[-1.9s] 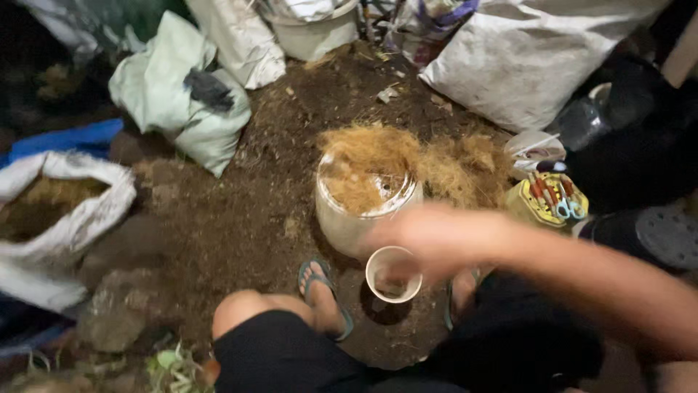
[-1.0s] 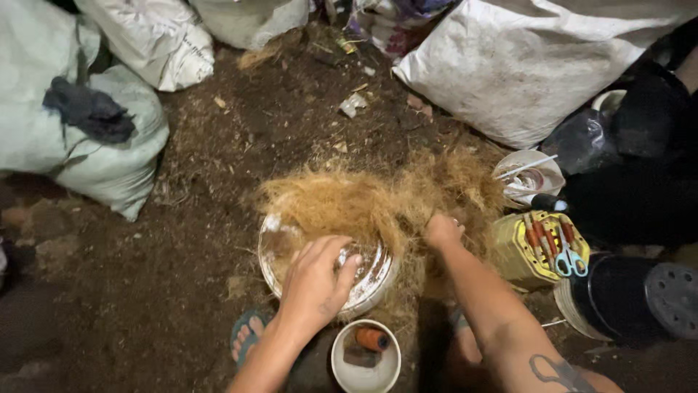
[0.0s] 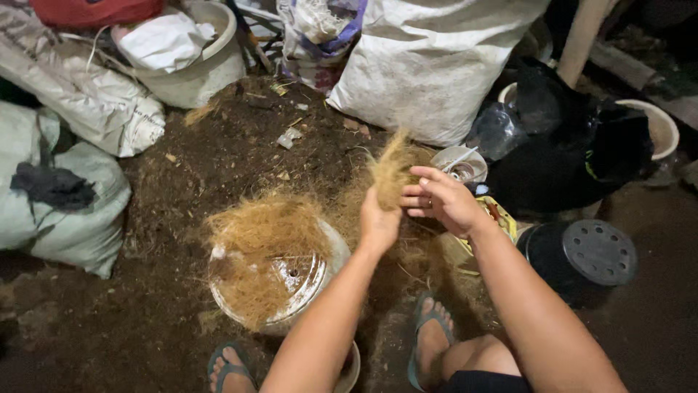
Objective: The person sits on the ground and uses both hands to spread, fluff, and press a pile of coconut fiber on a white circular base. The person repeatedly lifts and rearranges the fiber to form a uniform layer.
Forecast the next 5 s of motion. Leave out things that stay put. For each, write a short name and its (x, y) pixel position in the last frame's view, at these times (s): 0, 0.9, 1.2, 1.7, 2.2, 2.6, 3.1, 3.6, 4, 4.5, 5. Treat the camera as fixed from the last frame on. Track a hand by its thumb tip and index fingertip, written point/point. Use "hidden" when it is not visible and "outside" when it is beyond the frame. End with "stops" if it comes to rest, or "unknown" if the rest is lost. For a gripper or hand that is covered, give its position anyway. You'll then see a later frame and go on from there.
clump of coconut fiber: (393, 175) (371, 202) (342, 201) (309, 232) (311, 260) (301, 253) (289, 256) (289, 261) (273, 258) (278, 268) (276, 269)
left hand: (403, 203)/(392, 178) (321, 203)/(299, 175) (321, 213)/(304, 171) (300, 234)/(282, 213) (298, 277)/(287, 268) (313, 277)/(271, 262) (282, 261)/(282, 278) (299, 267)/(282, 255) (274, 264)/(271, 262) (256, 267)/(264, 279) (258, 267)/(268, 253)
right hand: (429, 183)/(418, 174) (440, 198)/(435, 190) (412, 201)/(428, 184) (335, 214)/(323, 206) (331, 233)/(327, 216) (312, 258)/(319, 256) (298, 262)/(300, 251) (300, 248)/(308, 233) (306, 257)/(309, 258) (302, 262)/(304, 247) (312, 273)/(299, 249)

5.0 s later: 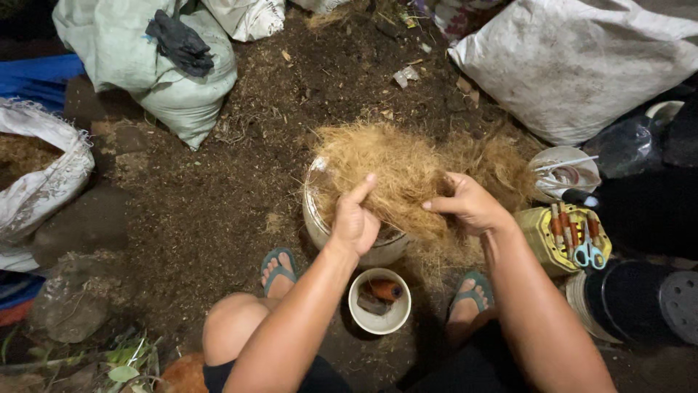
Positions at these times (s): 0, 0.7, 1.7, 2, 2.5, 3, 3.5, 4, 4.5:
clump of coconut fiber: (395, 186) (379, 174) (382, 178) (386, 186) (386, 188) (384, 184) (389, 187) (383, 185) (383, 181)
left hand: (375, 177)/(379, 169) (371, 181)/(369, 165) (360, 205)/(359, 184) (373, 216)/(379, 198) (380, 217)/(380, 190) (385, 195)/(379, 180) (409, 210)/(405, 176) (419, 202)/(418, 172) (418, 206)/(415, 176)
right hand: (424, 205)/(414, 177) (429, 195)/(392, 187) (405, 193)/(416, 183) (408, 190)/(411, 190) (394, 233)/(401, 211) (428, 186)/(451, 186) (429, 189)/(431, 194) (422, 185)/(425, 184) (436, 176)/(433, 179)

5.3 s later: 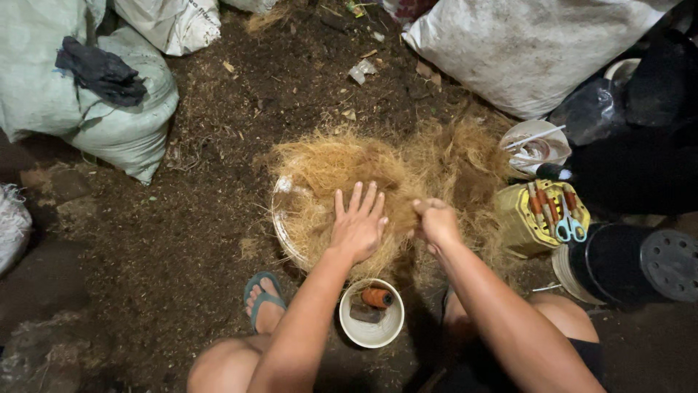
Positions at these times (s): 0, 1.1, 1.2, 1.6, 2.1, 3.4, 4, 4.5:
left hand: (384, 219)/(381, 193) (386, 210)/(362, 175) (386, 210)/(363, 175) (374, 188)/(343, 154) (384, 205)/(361, 163) (391, 212)/(396, 193) (388, 215)/(390, 185) (404, 215)/(395, 183)
right hand: (416, 200)/(414, 207) (360, 154)/(365, 150) (365, 145)/(375, 138) (360, 145)/(379, 137) (384, 158)/(388, 166) (402, 222)/(401, 226) (407, 228)/(409, 230) (402, 177)/(400, 179)

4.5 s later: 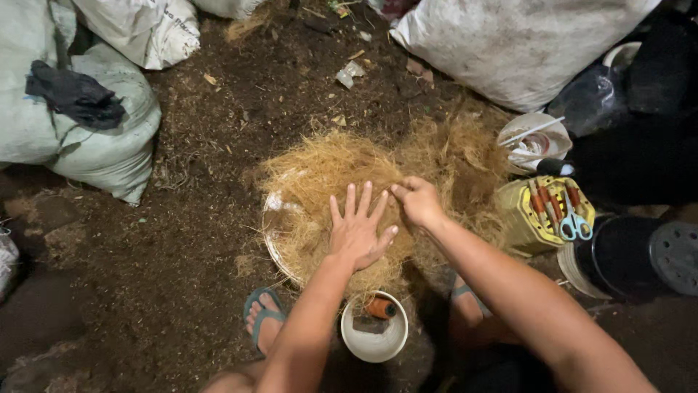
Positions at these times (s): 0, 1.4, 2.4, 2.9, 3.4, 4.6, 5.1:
clump of coconut fiber: (344, 207) (329, 212) stops
dark clump of coconut fiber: (460, 175) (480, 175) (543, 182) (550, 178) (551, 177) (467, 185) (445, 170)
clump of coconut fiber: hidden hidden hidden hidden hidden (474, 148) (457, 144)
left hand: (395, 227)/(384, 193) (439, 215)/(420, 183) (464, 181)/(418, 165) (476, 167)/(449, 162) (454, 172)/(445, 176) (429, 220)/(388, 214) (454, 286)/(448, 276)
right hand: (391, 186)/(390, 187) (506, 169)/(498, 169) (554, 151)/(502, 147) (546, 149)/(511, 145) (541, 162)/(526, 147) (450, 211)/(468, 186) (469, 152)/(483, 132)

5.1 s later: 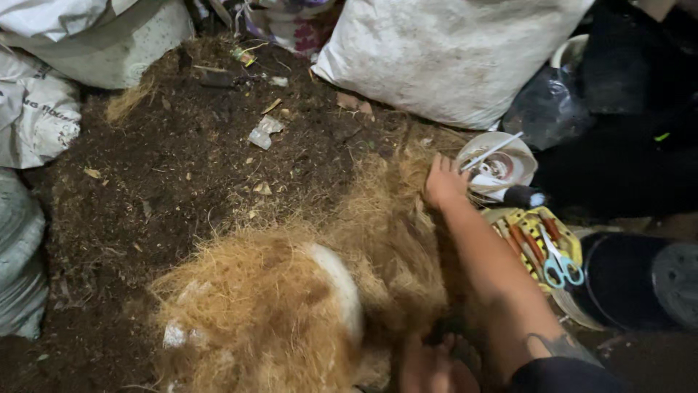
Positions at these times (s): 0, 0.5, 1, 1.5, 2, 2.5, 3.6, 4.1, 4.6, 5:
clump of coconut fiber: (414, 175) (412, 179) (437, 188) (395, 218) (432, 241) (430, 238) (406, 250) (416, 250) (410, 253) (314, 255)
left hand: (438, 340)/(431, 324) (437, 335)/(432, 324) (417, 289)/(402, 264) (393, 236)/(384, 216) (392, 235)/(385, 224) (415, 245)/(395, 236) (340, 231)/(348, 233) (419, 268)/(403, 236) (352, 253)/(344, 227) (214, 278)/(206, 251)
right hand: (429, 180)/(441, 155) (428, 196)/(433, 185) (454, 194)/(458, 168) (446, 242)/(461, 201) (462, 208)/(456, 182) (461, 205)/(457, 180) (451, 225)/(443, 197) (426, 234)/(419, 208) (477, 209)/(472, 185) (461, 207)/(463, 190)

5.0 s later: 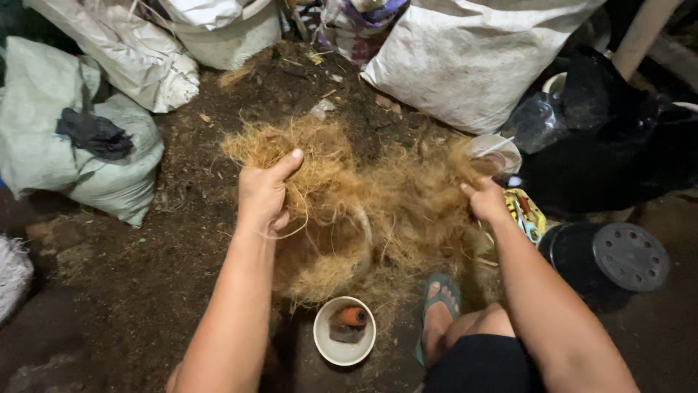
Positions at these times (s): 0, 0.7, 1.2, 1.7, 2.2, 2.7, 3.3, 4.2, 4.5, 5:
clump of coconut fiber: (349, 180) (330, 201) (318, 212) (313, 208) (302, 192) (300, 200) (317, 198) (349, 210) (342, 213) (341, 217)
left hand: (299, 153)/(292, 147) (310, 206)/(311, 198) (323, 204)/(270, 171) (266, 186)/(266, 178) (225, 181)/(230, 160) (220, 177)/(228, 164) (271, 177)/(279, 167) (304, 195)/(295, 182) (331, 204)/(330, 200) (341, 210)/(331, 205)
right hand: (461, 183)/(465, 173) (357, 204)/(357, 174) (337, 211)/(331, 200) (363, 187)/(354, 183) (391, 174)/(376, 150) (356, 228)/(349, 214) (472, 150)/(466, 127) (390, 177)/(387, 159) (353, 196)/(356, 185) (356, 192)/(353, 188)

